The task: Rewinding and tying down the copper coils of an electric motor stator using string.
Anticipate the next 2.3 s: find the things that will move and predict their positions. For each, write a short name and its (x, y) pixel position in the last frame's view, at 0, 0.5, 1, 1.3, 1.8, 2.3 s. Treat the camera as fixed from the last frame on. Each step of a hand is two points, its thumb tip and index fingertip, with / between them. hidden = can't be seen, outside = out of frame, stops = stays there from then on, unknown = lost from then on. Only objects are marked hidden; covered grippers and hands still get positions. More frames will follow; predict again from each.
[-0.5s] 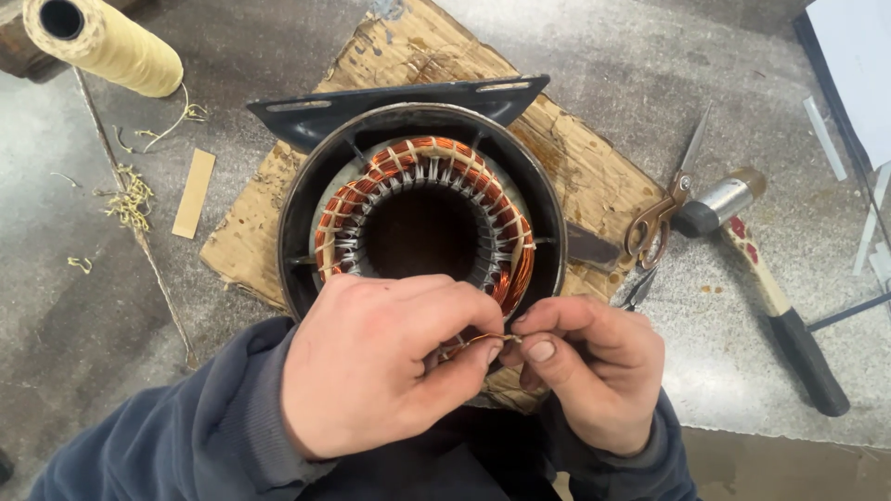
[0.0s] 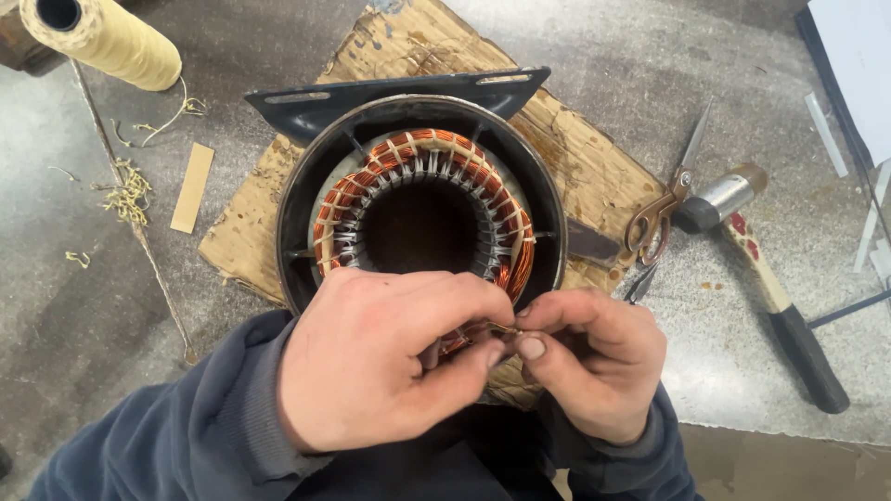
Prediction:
thin copper wire lead: (504, 330) (508, 337) (512, 325) (524, 327) (524, 338) (513, 326)
left hand: (493, 349)/(498, 324) (498, 341)/(493, 332) (499, 330)/(505, 318) (504, 338)/(510, 322) (503, 342)/(505, 331) (503, 385)/(516, 322)
right hand: (530, 336)/(533, 322) (518, 339)/(531, 322) (508, 339)/(521, 321) (515, 331)/(521, 313) (519, 329)/(542, 311) (538, 316)/(551, 315)

